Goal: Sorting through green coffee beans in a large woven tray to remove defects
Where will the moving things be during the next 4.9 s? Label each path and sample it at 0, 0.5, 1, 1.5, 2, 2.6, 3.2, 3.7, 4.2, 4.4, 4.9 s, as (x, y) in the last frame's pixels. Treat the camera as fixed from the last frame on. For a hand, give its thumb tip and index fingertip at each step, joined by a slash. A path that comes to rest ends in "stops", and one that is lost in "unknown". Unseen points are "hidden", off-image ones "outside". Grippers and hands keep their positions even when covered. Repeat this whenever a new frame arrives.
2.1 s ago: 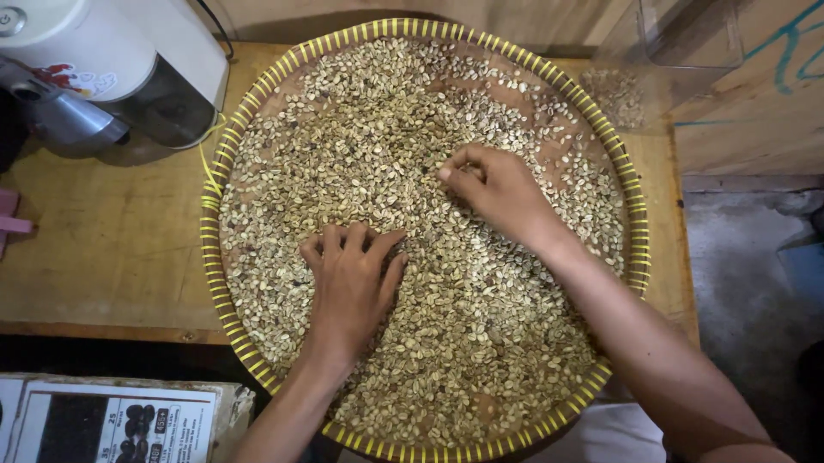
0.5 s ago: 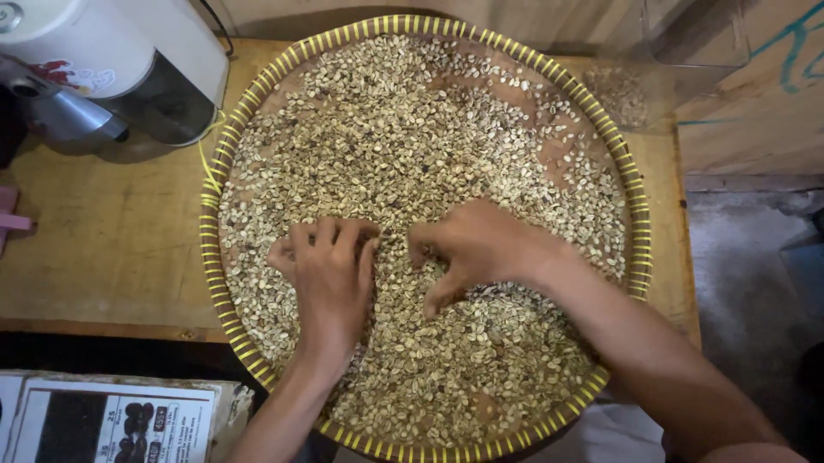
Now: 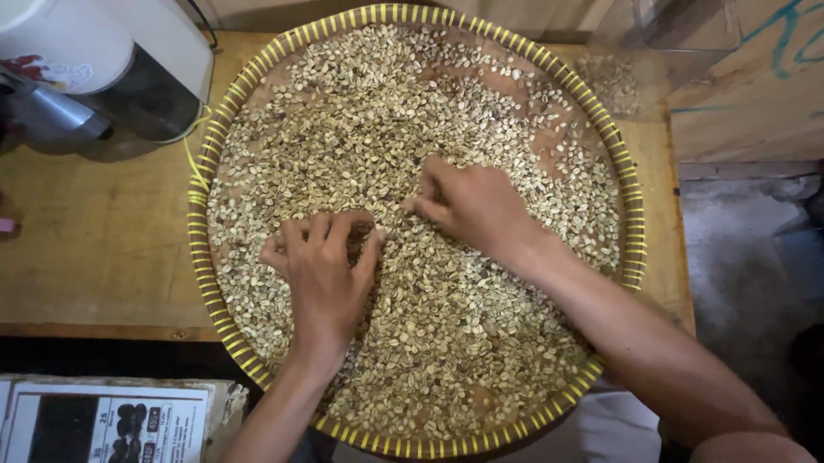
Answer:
left hand: (375, 237)/(366, 222) (379, 237)/(373, 227) (398, 255)/(399, 240) (392, 259)/(399, 255) (403, 265)/(402, 254) (398, 266)/(402, 259) (399, 270)/(401, 265) (391, 261)/(398, 255) (408, 268)/(405, 262) stops
right hand: (411, 208)/(430, 204) (420, 244)/(419, 222) (428, 241)/(415, 223) (427, 263)/(407, 240) (432, 234)/(412, 219) (435, 222)/(418, 209) (422, 241)/(403, 225) (423, 238)/(402, 222) (427, 240)/(405, 220) (451, 284)/(434, 269) (456, 287)/(450, 278)

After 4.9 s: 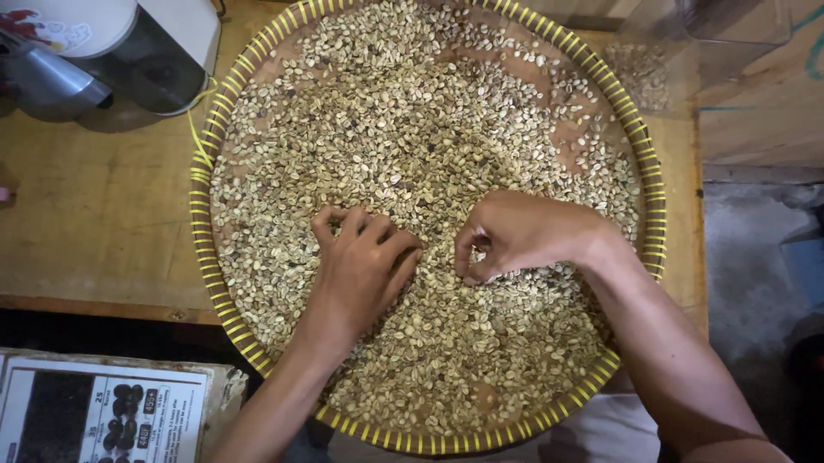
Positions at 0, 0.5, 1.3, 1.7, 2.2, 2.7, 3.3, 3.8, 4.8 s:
small bunch of green coffee beans: hidden hidden (468, 213) (475, 194) hidden hidden hidden hidden hidden
left hand: (418, 256)/(412, 252) (414, 253)/(410, 251) (418, 256)/(412, 252) (417, 255)/(412, 251) (446, 274)/(423, 250) (394, 239)/(404, 229) (410, 248)/(405, 233) (418, 254)/(413, 234) (406, 247)/(411, 241)
right hand: (469, 283)/(462, 273) (464, 288)/(461, 283) (457, 191)/(442, 221) (460, 163)/(420, 189) (463, 153)/(457, 181) (450, 220)/(456, 222) (447, 234)/(445, 217) (439, 219)/(435, 207) (450, 230)/(435, 222)

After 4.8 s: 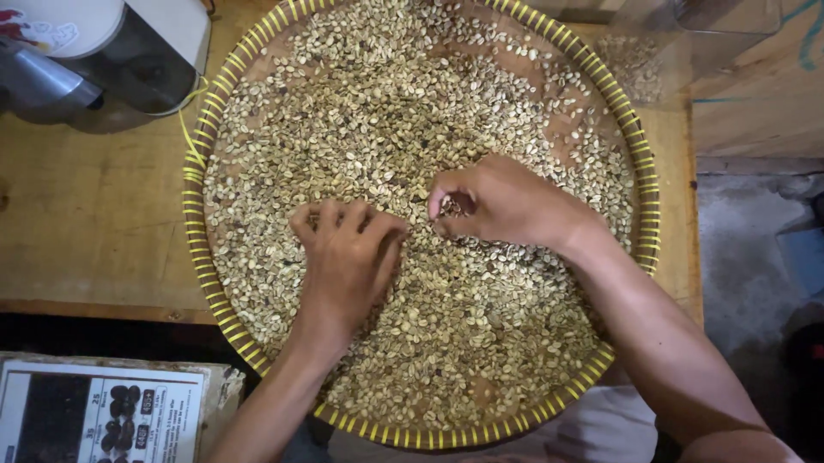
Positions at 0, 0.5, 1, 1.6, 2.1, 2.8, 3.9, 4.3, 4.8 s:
left hand: (398, 243)/(402, 237) (396, 246)/(401, 243) (384, 235)/(388, 230) (395, 236)/(384, 222) (382, 234)/(381, 225) (378, 229)/(374, 224) (371, 231)/(375, 219) (374, 230)/(378, 217) (407, 241)/(411, 213)
right hand: (440, 225)/(425, 217) (450, 227)/(427, 223) (442, 211)/(427, 206) (438, 206)/(430, 211) (425, 219)/(413, 201) (432, 199)/(430, 197) (407, 267)/(407, 263) (416, 212)/(411, 215) (468, 146)/(466, 176)

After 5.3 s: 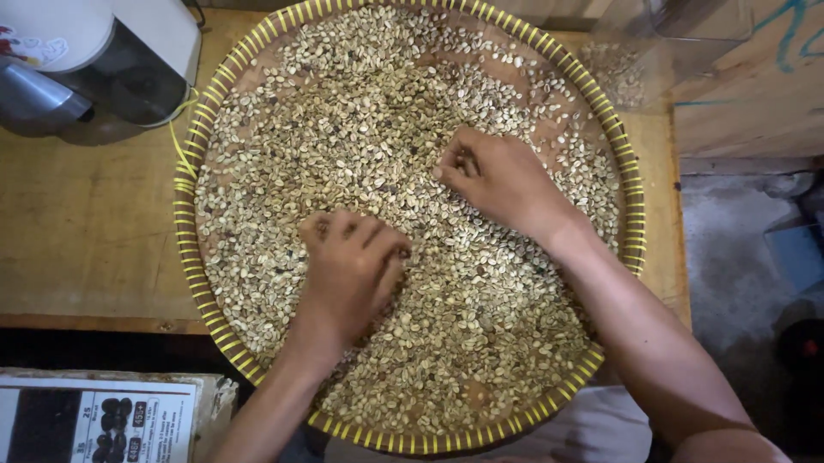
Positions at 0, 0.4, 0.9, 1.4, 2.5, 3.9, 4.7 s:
left hand: (394, 257)/(403, 249) (396, 253)/(405, 242) (387, 247)/(387, 243) (385, 246)/(387, 242) (384, 251)/(395, 242) (383, 240)/(388, 234) (382, 236)/(386, 229)
right hand: (441, 182)/(445, 182) (435, 213)/(425, 204) (423, 238)/(413, 222) (425, 238)/(412, 225) (429, 219)/(419, 216) (417, 265)/(408, 241) (420, 263)/(417, 246)

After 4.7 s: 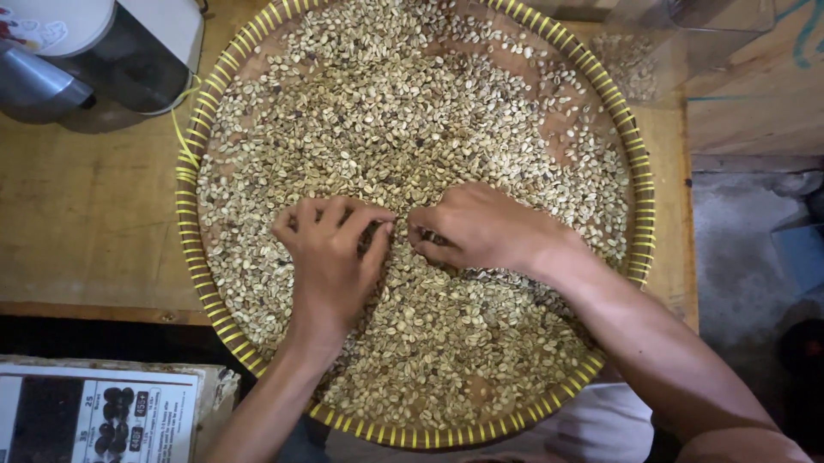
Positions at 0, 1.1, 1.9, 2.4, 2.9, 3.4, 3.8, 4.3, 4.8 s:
left hand: (384, 231)/(389, 224) (383, 229)/(385, 220) (382, 227)/(386, 220) (384, 231)/(389, 221) (380, 225)/(355, 179) (391, 231)/(389, 206) (366, 219)/(368, 199) (363, 223)/(374, 198) (384, 224)/(371, 190)
right hand: (423, 259)/(420, 242) (461, 174)/(454, 154) (491, 224)/(478, 210) (475, 222)/(467, 216) (513, 114)/(509, 136) (442, 159)/(458, 174) (407, 232)/(438, 241) (476, 132)/(444, 129) (437, 226)/(443, 219)

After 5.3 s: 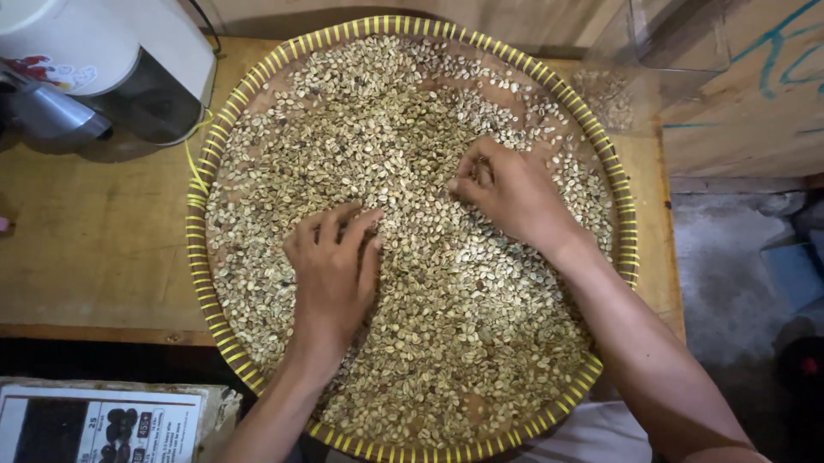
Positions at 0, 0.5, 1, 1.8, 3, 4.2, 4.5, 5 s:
left hand: (373, 241)/(381, 215) (375, 246)/(381, 230) (393, 254)/(401, 243) (413, 276)/(431, 271) (406, 275)/(426, 266) (398, 275)/(415, 264) (403, 274)/(416, 267) (394, 259)/(401, 232)
right hand: (451, 200)/(454, 184) (451, 210)/(432, 214) (466, 228)/(446, 238) (455, 260)/(427, 217) (435, 248)/(420, 237) (454, 180)/(447, 196) (469, 161)/(469, 185) (445, 228)/(424, 226)

